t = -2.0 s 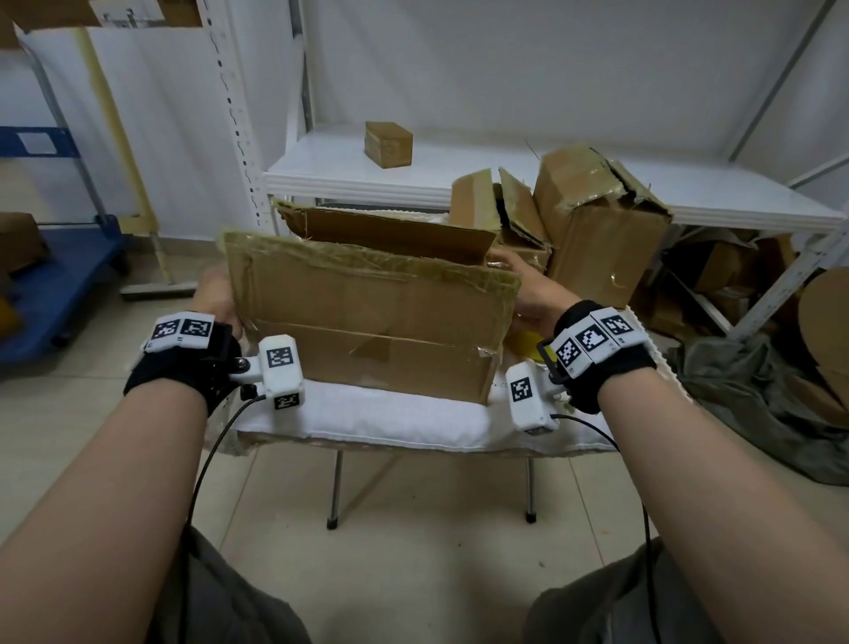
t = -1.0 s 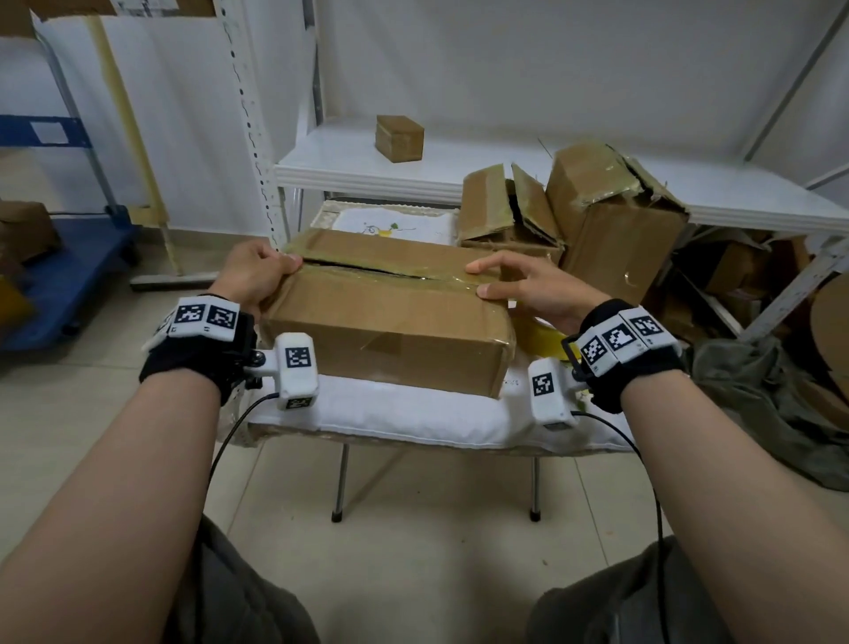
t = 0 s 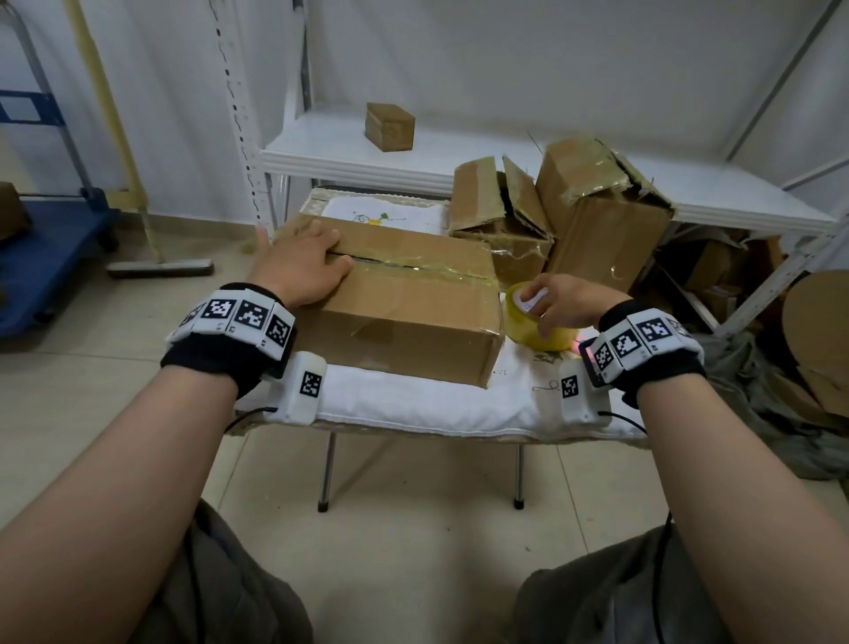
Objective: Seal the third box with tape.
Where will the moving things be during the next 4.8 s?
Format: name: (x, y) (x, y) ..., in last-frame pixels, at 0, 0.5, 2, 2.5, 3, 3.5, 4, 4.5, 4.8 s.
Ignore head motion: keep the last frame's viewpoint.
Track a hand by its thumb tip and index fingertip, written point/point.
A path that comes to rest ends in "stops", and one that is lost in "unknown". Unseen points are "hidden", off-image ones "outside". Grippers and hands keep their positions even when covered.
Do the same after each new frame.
yellow packing tape roll: (537, 319) (549, 270) (496, 251) (502, 245) (498, 236) (526, 218) (462, 214) (429, 233) (418, 234)
left hand: (349, 254)/(340, 232) (411, 256)/(408, 226) (446, 240)/(444, 235) (431, 226)/(436, 230) (427, 238)/(429, 240) (371, 187)/(372, 185) (293, 198)/(289, 199) (286, 222)/(280, 229) (276, 229)/(275, 236)
right hand: (542, 339)/(525, 304) (563, 282)/(543, 250) (503, 270)/(486, 242) (494, 278)/(511, 250) (481, 285)/(500, 227) (524, 234)/(524, 199) (480, 221)/(491, 194) (448, 250)/(459, 223) (430, 252)/(446, 222)

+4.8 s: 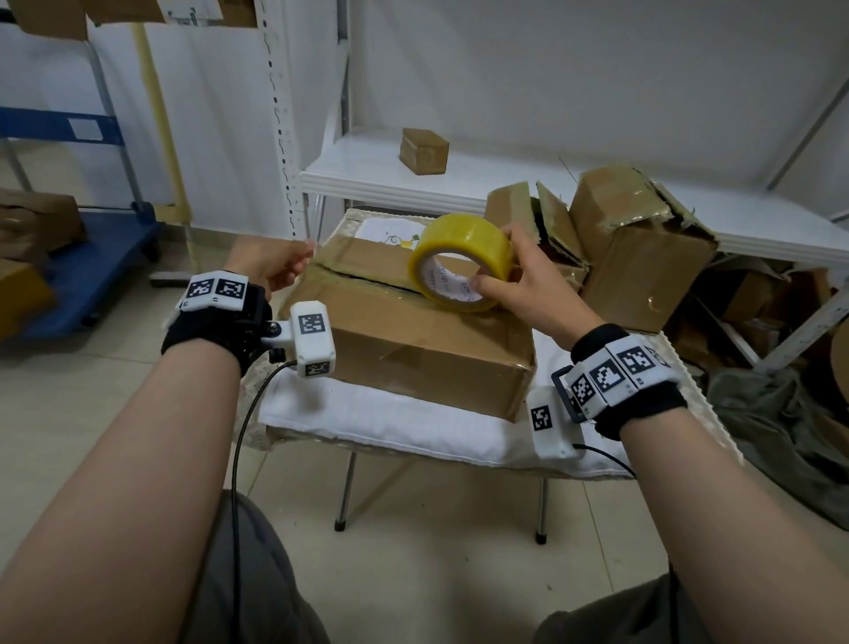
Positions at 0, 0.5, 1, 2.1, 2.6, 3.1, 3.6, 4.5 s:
left hand: (315, 249)/(313, 256) (304, 261)/(310, 264) (310, 269)/(315, 277) (318, 261)/(320, 249) (353, 245)/(347, 250) (360, 260)/(346, 247) (370, 290)/(353, 257) (412, 295)/(418, 286)
right hand: (466, 278)/(482, 249) (456, 277)/(474, 252) (456, 280)/(470, 249) (458, 289)/(474, 245) (457, 291)/(479, 259) (491, 260)/(499, 231) (482, 276)/(489, 243) (472, 279)/(487, 235)

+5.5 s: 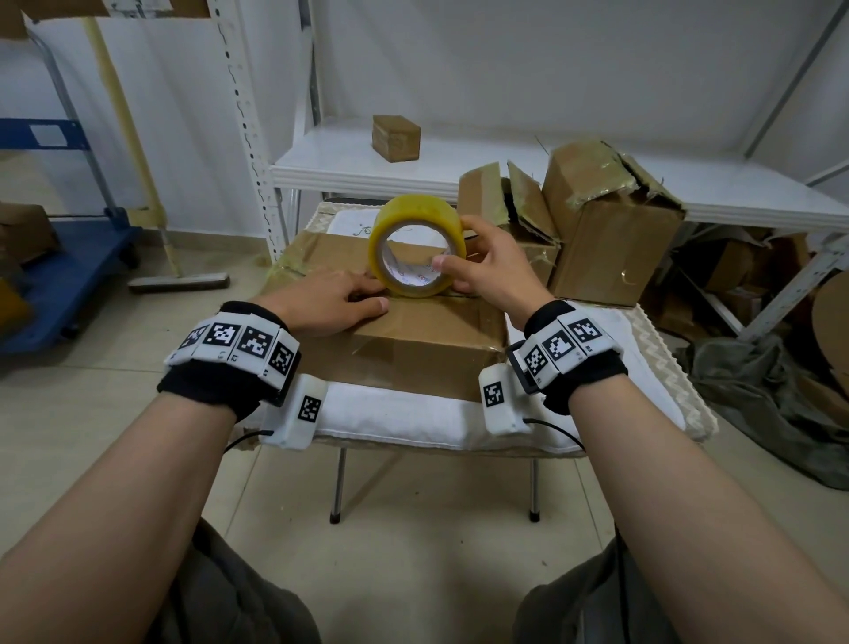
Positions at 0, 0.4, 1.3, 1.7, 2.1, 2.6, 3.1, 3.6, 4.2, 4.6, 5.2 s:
yellow packing tape roll: (417, 246) (416, 247) (414, 250) (423, 248) (442, 249) (438, 249) (434, 245) (444, 237) (478, 240) (471, 244) (463, 246)
left hand: (388, 296)/(397, 289) (381, 290)/(388, 288) (384, 287)/(386, 272) (382, 293)/(379, 288) (382, 288)/(383, 283) (412, 301)/(409, 305) (421, 376)/(409, 292) (432, 375)/(418, 279) (432, 375)/(417, 266) (433, 375)/(432, 280) (473, 354)/(439, 290)
right hand: (432, 255)/(444, 226) (430, 263)/(450, 237) (429, 269)/(447, 241) (444, 260)/(449, 230) (460, 250)/(462, 223) (449, 264)/(463, 245) (445, 267)/(461, 236) (465, 257)/(476, 215) (502, 247)/(516, 197) (490, 246)/(494, 222) (484, 255)/(488, 201)

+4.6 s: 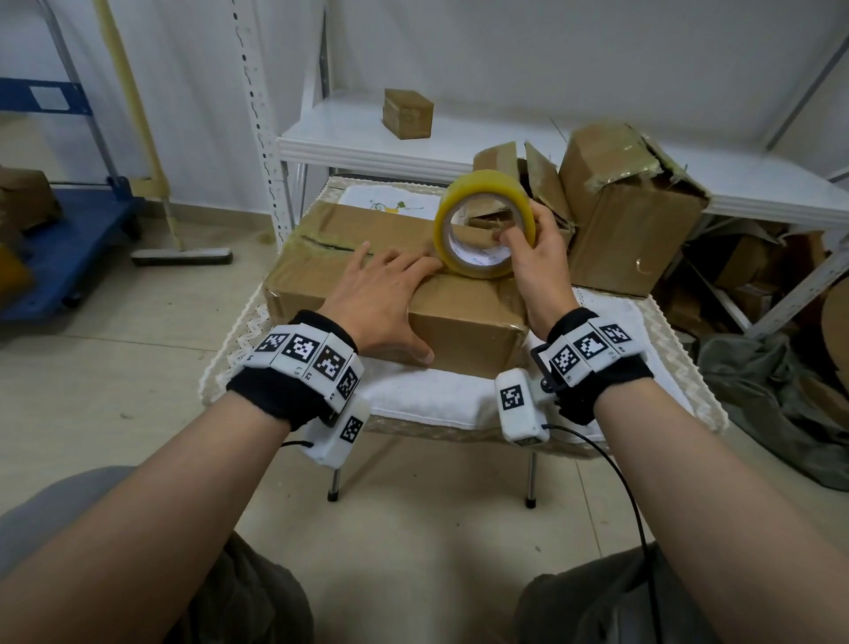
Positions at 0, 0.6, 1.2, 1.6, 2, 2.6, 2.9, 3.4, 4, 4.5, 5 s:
yellow packing tape roll: (484, 224) (475, 226) (476, 228) (501, 222) (518, 230) (507, 230) (513, 231) (531, 231) (542, 232) (521, 230) (515, 233)
left hand: (439, 358)/(441, 261) (481, 337)/(448, 271) (480, 342)/(447, 279) (480, 342)/(445, 266) (482, 344)/(464, 267) (478, 349)/(466, 282) (476, 350)/(472, 270) (476, 350)/(468, 258) (477, 352)/(472, 250) (516, 348)/(482, 285) (518, 349)/(478, 294)
right hand: (504, 227)/(509, 202) (497, 237)/(504, 180) (496, 246)/(503, 229) (526, 225)/(522, 202) (539, 229)/(541, 209) (519, 248)/(530, 229) (511, 259)/(508, 251) (526, 261)/(516, 255) (538, 263)/(531, 253) (511, 255)/(518, 240) (521, 257)/(529, 231)

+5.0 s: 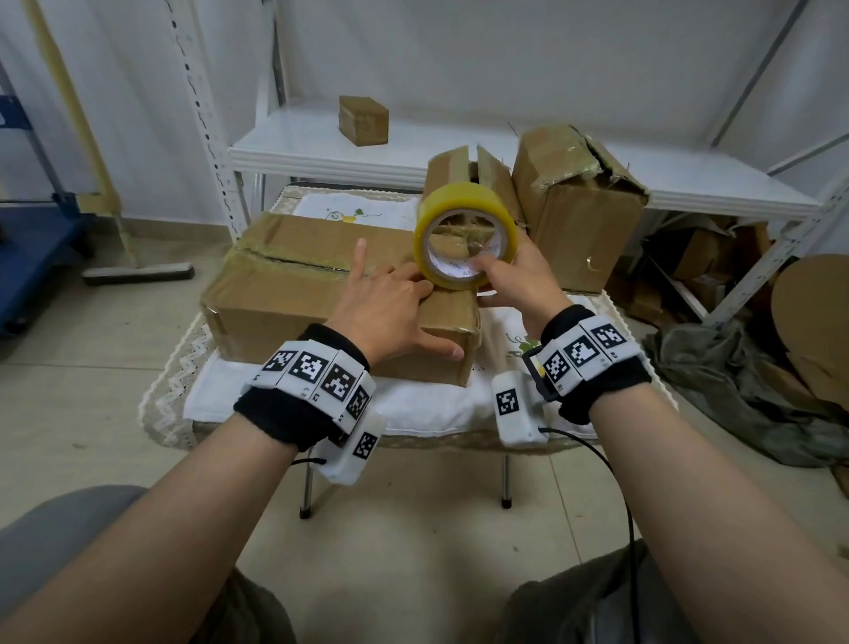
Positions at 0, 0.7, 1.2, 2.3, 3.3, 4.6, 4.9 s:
yellow packing tape roll: (464, 236) (468, 236) (496, 233) (511, 246) (516, 259) (523, 272) (512, 307)
left hand: (469, 353)/(431, 299) (468, 352)/(434, 290) (467, 351)/(435, 277) (488, 347)/(449, 268) (485, 340)/(456, 266) (488, 335)/(470, 269) (488, 336)/(474, 268)
right hand: (471, 260)/(479, 234) (491, 253)/(488, 233) (524, 248)/(517, 227) (494, 270)/(500, 264) (480, 277)/(470, 270) (534, 280)/(533, 265) (530, 317)/(526, 288)

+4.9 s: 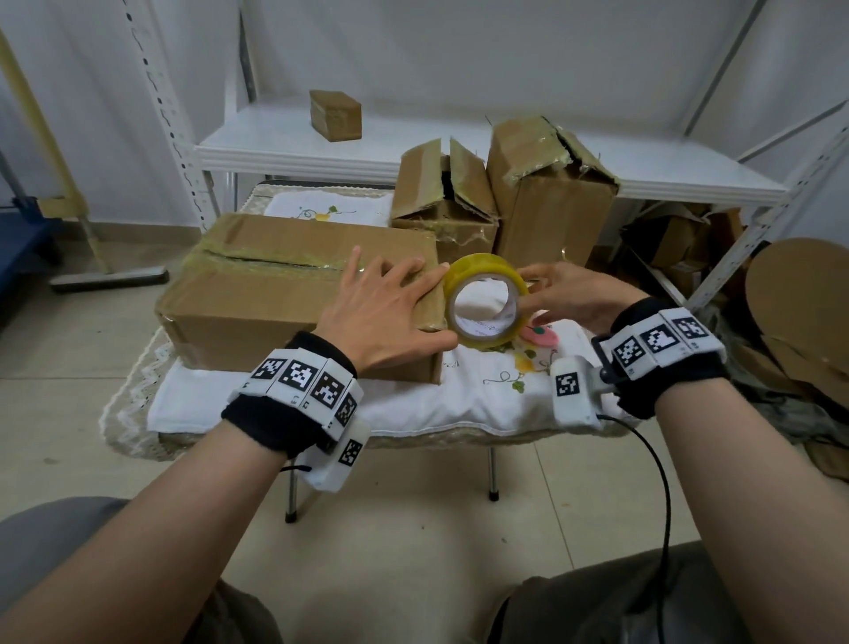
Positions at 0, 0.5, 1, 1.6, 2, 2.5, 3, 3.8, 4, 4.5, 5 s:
yellow packing tape roll: (484, 301) (486, 301) (486, 301) (491, 292) (503, 304) (486, 311) stops
small pink box cutter: (539, 336) (547, 340) (527, 233) (514, 242) (516, 253) (520, 219) (469, 238) (468, 247) (461, 249) (451, 249) (450, 268)
right hand: (505, 311)/(501, 282) (534, 328)/(535, 323) (480, 245)/(498, 232) (503, 282)/(494, 237) (518, 288)/(500, 246) (520, 222)/(514, 233) (477, 241)/(455, 232) (472, 248)/(459, 240) (465, 253)/(455, 254) (456, 250)/(448, 248) (459, 259)/(446, 263)

